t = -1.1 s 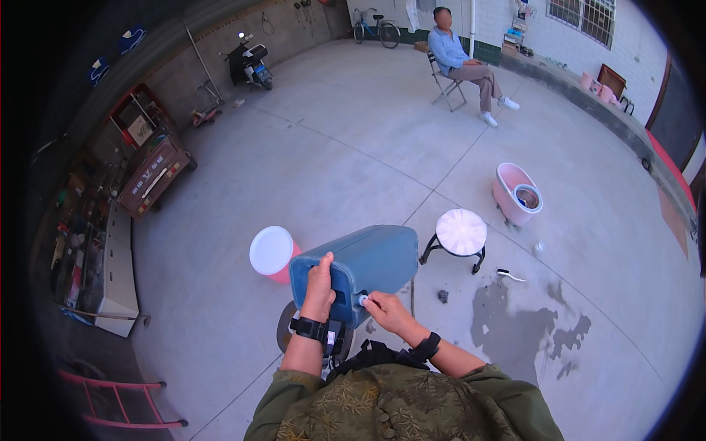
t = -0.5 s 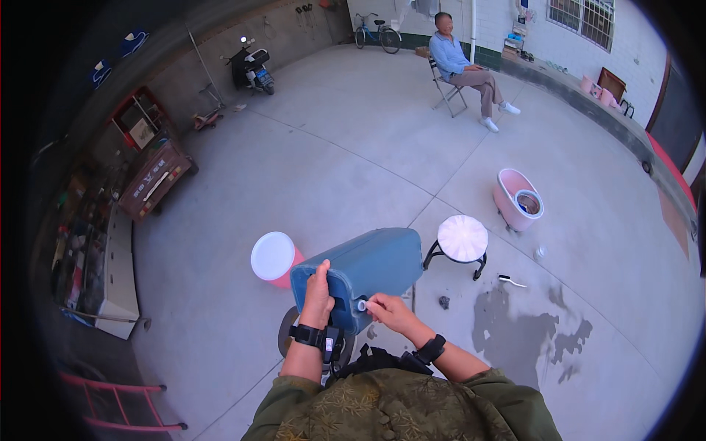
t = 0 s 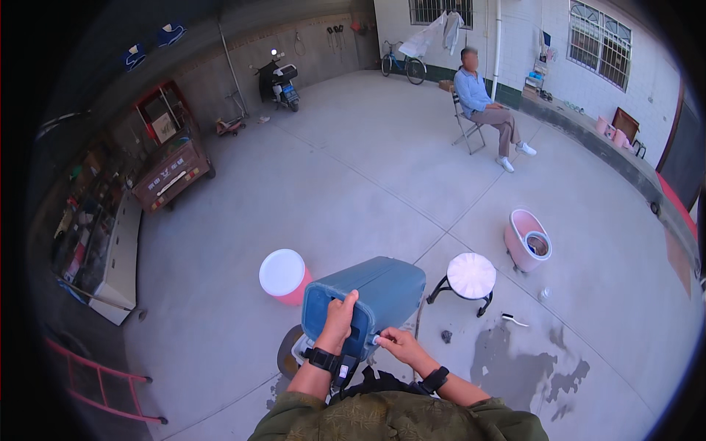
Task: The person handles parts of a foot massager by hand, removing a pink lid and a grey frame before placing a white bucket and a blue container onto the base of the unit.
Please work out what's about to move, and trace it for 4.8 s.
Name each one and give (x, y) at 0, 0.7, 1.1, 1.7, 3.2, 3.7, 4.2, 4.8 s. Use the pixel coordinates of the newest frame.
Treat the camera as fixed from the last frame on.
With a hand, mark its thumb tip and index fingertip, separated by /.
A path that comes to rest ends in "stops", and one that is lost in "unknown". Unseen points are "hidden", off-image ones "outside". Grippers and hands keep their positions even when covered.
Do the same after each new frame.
blue plastic bucket with grey handle: (366, 300) (373, 296) (369, 294) (364, 300) (372, 305) (377, 306) (385, 308) (392, 311)
small white drain plug: (376, 340) (365, 337) (364, 337) (343, 347) hidden hidden hidden hidden
left hand: (355, 288)/(361, 297) (341, 286)/(348, 291) (339, 286)/(346, 291) (319, 293)/(327, 290) (344, 311)/(348, 304) (347, 316)/(352, 305) (358, 327)/(358, 309) (343, 324)/(347, 308)
right hand: (378, 338)/(382, 338) (368, 336)/(374, 334) (366, 337)/(373, 333) (403, 307)/(406, 302) (441, 306)/(428, 305) (445, 311)/(433, 309) (456, 312)/(444, 311) (467, 316)/(454, 315)

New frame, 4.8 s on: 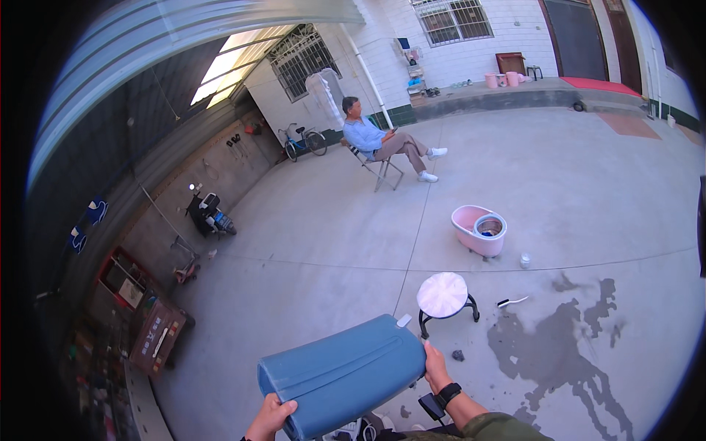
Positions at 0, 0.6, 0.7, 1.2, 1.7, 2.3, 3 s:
blue plastic bucket with grey handle: (343, 374) (348, 375) (349, 373) (354, 367) (382, 364) (427, 378) (404, 382)
left hand: (292, 400)/(299, 387) (294, 395)/(298, 388) (295, 396)/(298, 390) (305, 411)/(311, 407) (339, 414)/(343, 413) (362, 380)/(352, 373) (377, 373)/(382, 376)
right hand: (427, 341)/(416, 346) (428, 345)/(419, 351) (428, 344)/(421, 349) (405, 338)/(411, 345) (398, 342)/(409, 346) (411, 386)/(417, 380) (421, 404)/(428, 399)

